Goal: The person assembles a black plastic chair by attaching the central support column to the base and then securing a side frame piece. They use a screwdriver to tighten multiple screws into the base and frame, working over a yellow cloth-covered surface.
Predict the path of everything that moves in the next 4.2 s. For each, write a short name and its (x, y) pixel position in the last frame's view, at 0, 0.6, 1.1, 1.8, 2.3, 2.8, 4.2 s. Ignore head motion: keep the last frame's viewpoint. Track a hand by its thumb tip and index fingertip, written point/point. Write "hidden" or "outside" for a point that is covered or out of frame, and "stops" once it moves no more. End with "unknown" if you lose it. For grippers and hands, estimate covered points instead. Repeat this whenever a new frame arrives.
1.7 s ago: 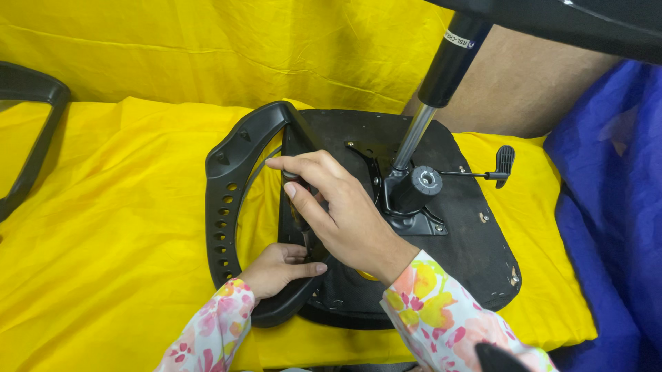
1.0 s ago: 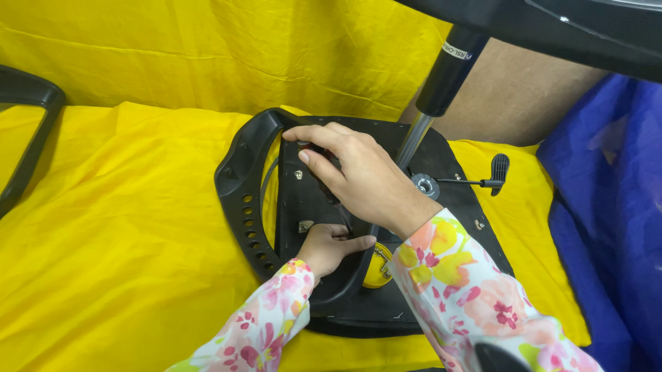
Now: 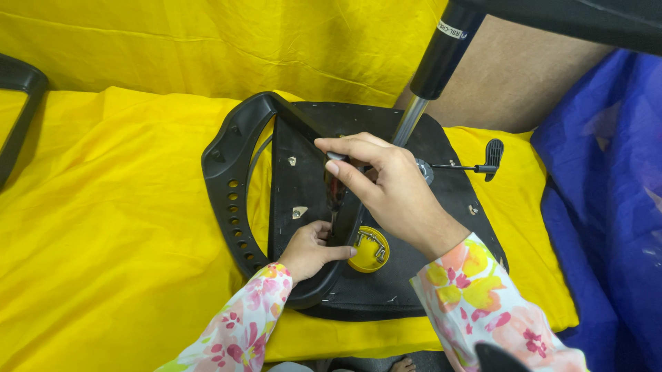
right hand: (333, 167)/(320, 144) (336, 164)/(334, 156) (343, 154)/(328, 134) (317, 165)/(312, 152) (329, 164)/(317, 151) (327, 168)/(310, 158) (345, 164)/(325, 146)

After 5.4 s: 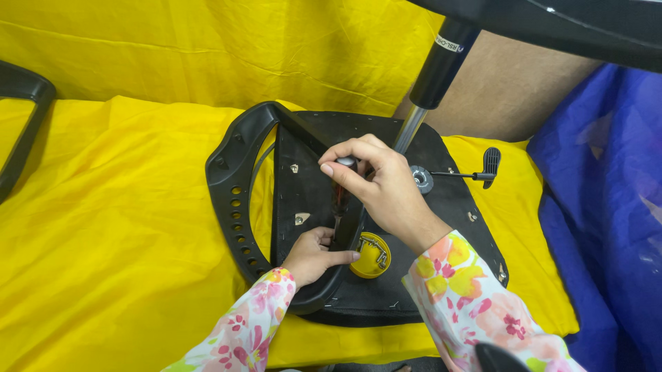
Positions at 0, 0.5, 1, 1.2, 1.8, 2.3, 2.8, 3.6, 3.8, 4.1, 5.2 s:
black plastic chair armrest frame: (234, 168) (233, 169) (232, 169) (233, 169) (233, 170) (233, 169) (232, 169) (236, 168) (235, 168) (236, 169) (197, 169)
red and black screwdriver: (339, 198) (342, 199) (348, 201) (349, 204) (394, 199) (417, 244) (390, 242) (388, 234) (386, 236) (391, 237) (385, 231)
left hand: (355, 257)/(342, 239) (354, 256)/(343, 238) (355, 257)/(341, 237) (355, 257)/(342, 237) (333, 240)/(338, 234) (332, 235)/(339, 235) (323, 235)/(338, 229) (355, 234)/(340, 208) (357, 228)/(341, 203) (352, 223)/(339, 201) (346, 158)/(319, 160)
right hand: (328, 170)/(327, 162) (337, 175)/(331, 159) (346, 171)/(345, 162) (339, 185)/(350, 163) (435, 203)/(422, 209) (405, 254)/(396, 243) (377, 249)/(382, 243) (371, 244)/(380, 243) stops

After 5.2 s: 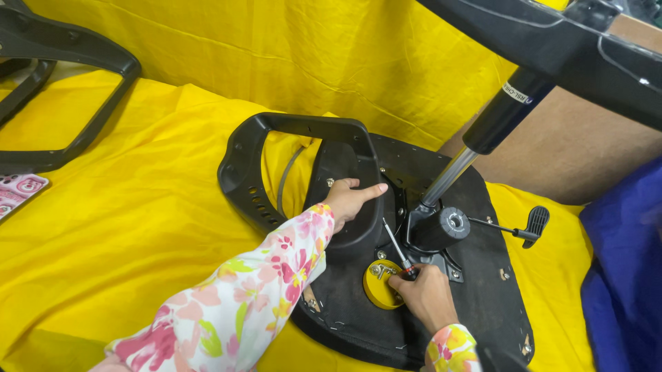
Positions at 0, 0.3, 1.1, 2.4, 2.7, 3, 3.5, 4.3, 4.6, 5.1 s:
red and black screwdriver: (408, 269) (412, 269) (418, 245) (335, 221) (337, 219) (330, 219) (338, 217) (351, 167) (343, 190) (342, 191)
left hand: (384, 187)/(356, 183) (379, 188)/(366, 183) (340, 245)/(336, 237) (330, 284)/(314, 251) (331, 283)/(315, 247) (330, 286)/(315, 253) (328, 286)/(315, 252) (332, 281)/(316, 246) stops
right hand: (393, 279)/(403, 281) (395, 278)/(404, 280) (396, 249)/(393, 255) (325, 247)/(330, 245) (324, 246)/(329, 244) (325, 248)/(336, 245) (326, 239)/(334, 245) (353, 143)/(373, 123) (339, 161)/(354, 141) (335, 165)/(350, 146)

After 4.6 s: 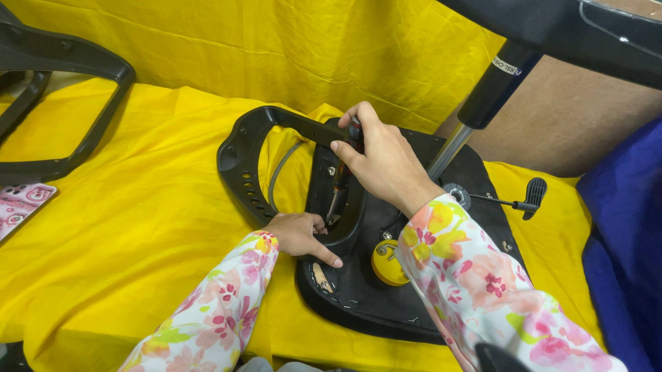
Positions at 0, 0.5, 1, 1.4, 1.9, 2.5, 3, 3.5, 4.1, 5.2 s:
red and black screwdriver: (341, 174) (340, 175) (339, 176) (339, 177) (340, 177) (338, 179) (326, 179) stops
right hand: (335, 145)/(349, 124) (331, 149)/(345, 130) (329, 151)/(343, 132) (331, 152)/(344, 133) (331, 151)/(344, 133) (329, 152)/(343, 136) (311, 141)/(313, 133) (316, 133)/(309, 128) (315, 128)/(303, 113) (315, 130)/(309, 123)

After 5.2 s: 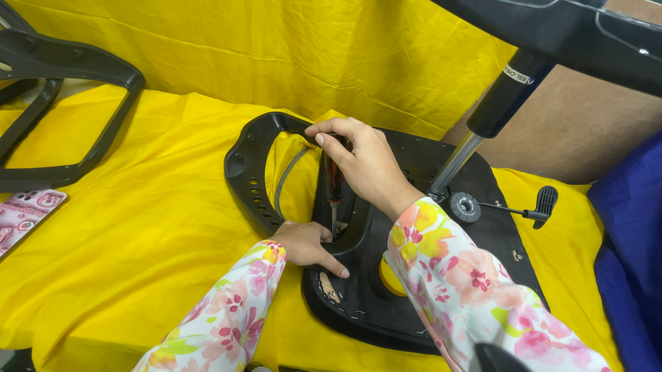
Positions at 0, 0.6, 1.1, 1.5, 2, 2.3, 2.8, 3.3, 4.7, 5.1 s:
right hand: (322, 138)/(315, 131) (329, 140)/(322, 129) (331, 130)/(320, 119) (325, 134)/(314, 123) (326, 131)/(314, 115) (319, 144)/(314, 131) (324, 134)/(312, 120) (325, 136)/(311, 117) (325, 137)/(313, 126) (328, 137)/(314, 122)

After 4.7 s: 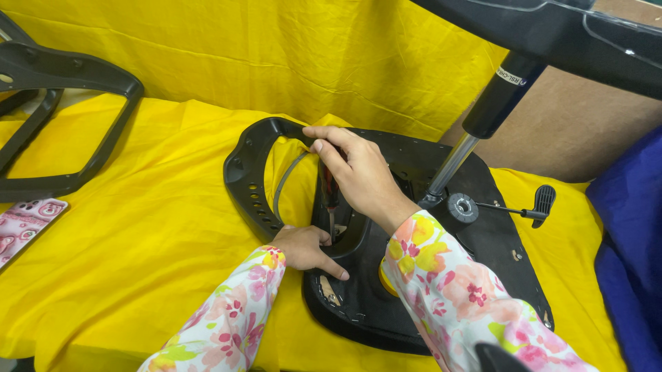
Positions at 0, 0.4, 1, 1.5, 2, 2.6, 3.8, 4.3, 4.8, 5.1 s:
red and black screwdriver: (330, 191) (329, 190) (331, 189) (329, 190) (332, 189) (333, 189) (336, 189) (337, 190) (338, 191) (351, 192)
right hand: (321, 142)/(310, 131) (324, 141)/(311, 127) (325, 141)/(314, 126) (323, 141)/(312, 128) (326, 140)/(313, 127) (327, 146)/(320, 131) (332, 144)/(323, 129) (331, 146)/(325, 131) (322, 156)/(326, 148) (339, 162)/(361, 147)

